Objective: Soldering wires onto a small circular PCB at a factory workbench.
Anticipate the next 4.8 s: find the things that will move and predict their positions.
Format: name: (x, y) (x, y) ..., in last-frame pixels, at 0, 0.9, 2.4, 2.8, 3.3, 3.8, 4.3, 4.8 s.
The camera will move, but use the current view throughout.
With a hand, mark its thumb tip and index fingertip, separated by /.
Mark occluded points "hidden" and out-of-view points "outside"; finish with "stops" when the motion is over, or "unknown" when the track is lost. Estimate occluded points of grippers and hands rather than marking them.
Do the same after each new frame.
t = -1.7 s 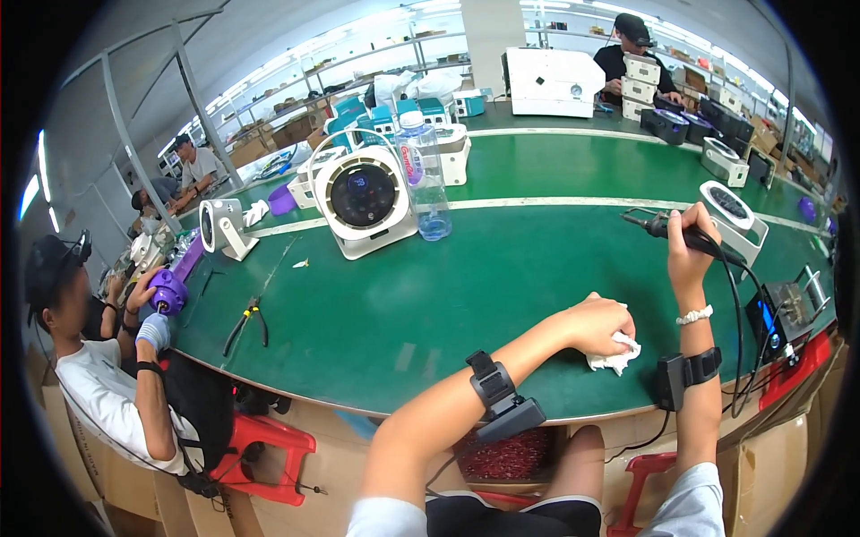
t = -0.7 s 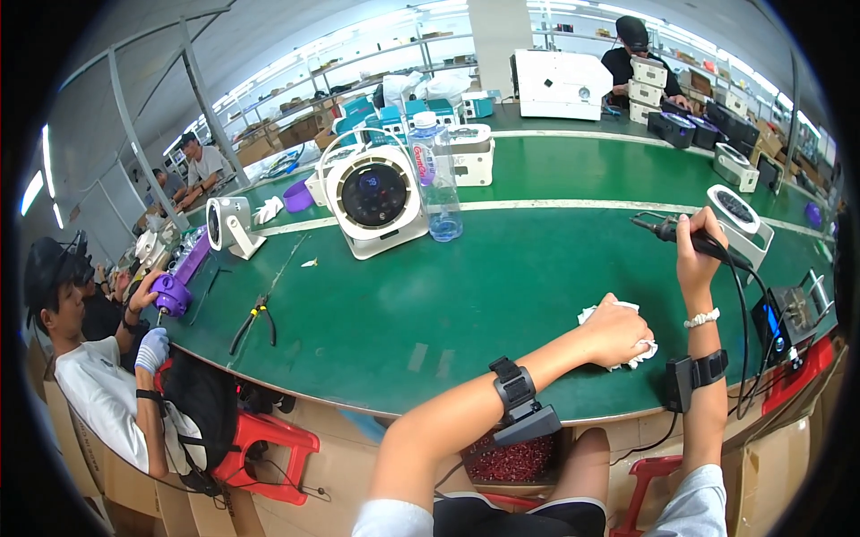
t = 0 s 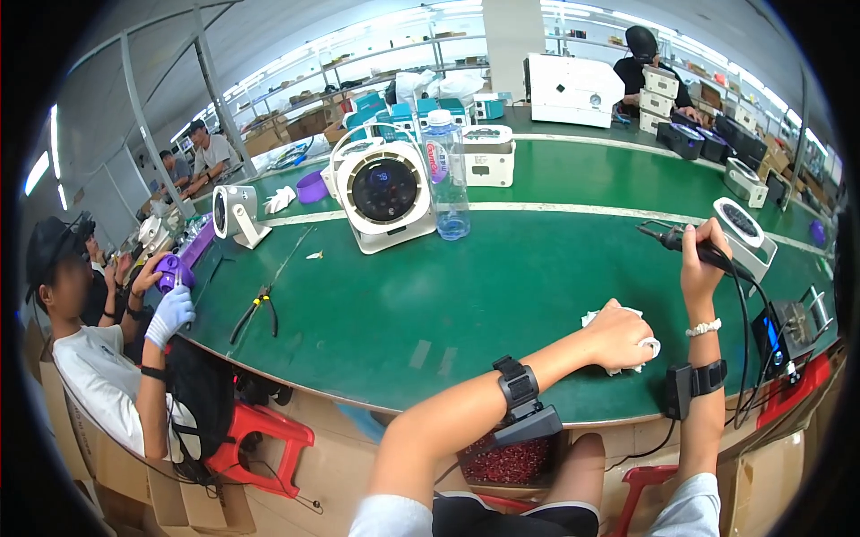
black soldering iron: (687, 243) (686, 244) (688, 243) (696, 240) (692, 239) (676, 247) (635, 272) (614, 289)
small round green PCB: hidden hidden (457, 260) (447, 266) (435, 273) (541, 300) stops
red and black wire lead: hidden hidden (480, 235) (494, 248) (511, 265) (529, 283) (512, 287) (513, 289)
left hand: (643, 355)/(631, 355) (636, 362)/(630, 352) (652, 330)/(645, 301) (501, 250)/(507, 246) (418, 253)/(417, 250) (523, 280)/(521, 280) (520, 288)/(514, 291) (519, 290)/(514, 290)
right hand: (690, 224)/(698, 245) (689, 223)/(697, 245) (690, 223)/(699, 245) (701, 221)/(707, 243) (696, 218)/(703, 241) (677, 223)/(689, 245) (639, 244)/(656, 264) (619, 258)/(637, 276)

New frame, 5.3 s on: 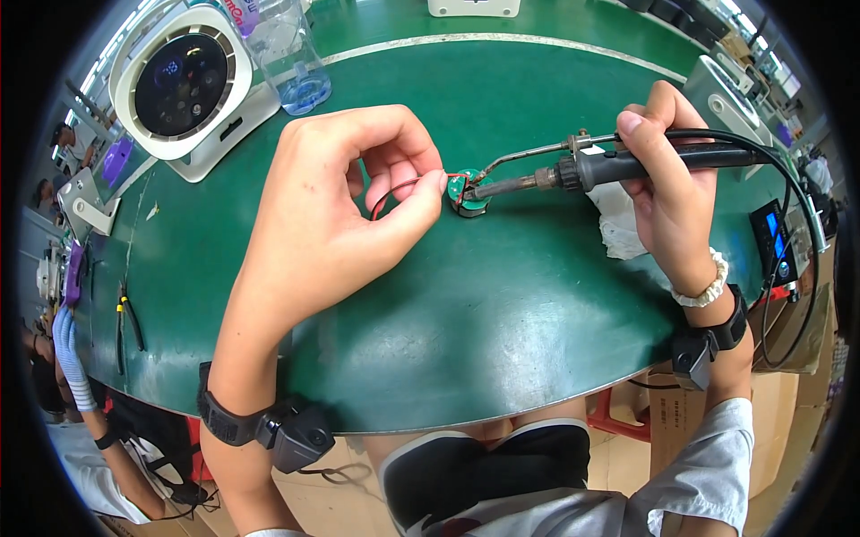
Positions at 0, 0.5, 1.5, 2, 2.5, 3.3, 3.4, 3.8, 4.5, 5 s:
black soldering iron: (614, 166) (612, 168) (621, 163) (615, 169) (614, 171) (636, 146) (644, 136) (664, 107) (651, 97) (645, 95)
red and black wire lead: (407, 184) (406, 183) (404, 181) (403, 183) (403, 185) (399, 177) (410, 162) (442, 168) (552, 464) (535, 446)
right hand: (621, 112)/(654, 149) (617, 113)/(652, 148) (631, 115)/(665, 143) (624, 113)/(658, 148) (620, 118)/(657, 151) (657, 96)/(685, 133) (665, 88)/(689, 128) (674, 69)/(693, 108) (654, 68)/(667, 100) (657, 70)/(671, 100)

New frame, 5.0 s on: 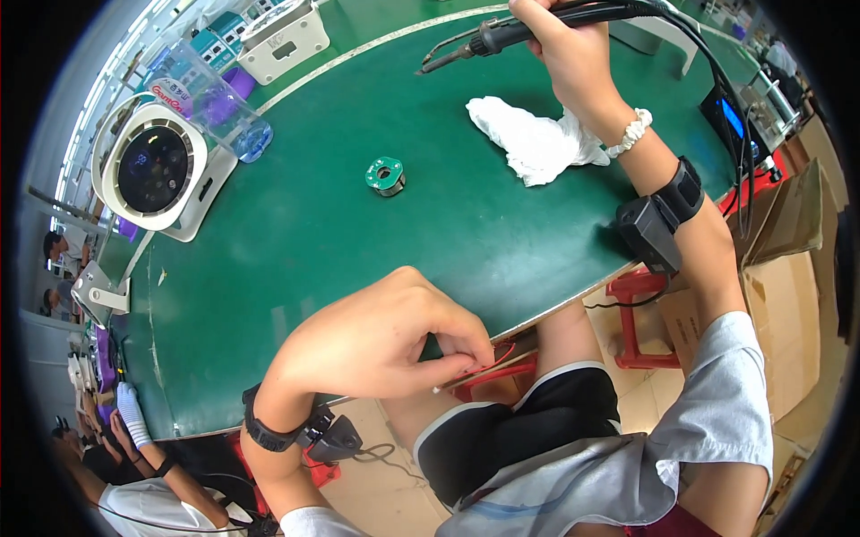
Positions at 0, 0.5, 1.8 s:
left hand: (469, 365)/(484, 359) (456, 373)/(464, 350) (328, 137)/(307, 177)

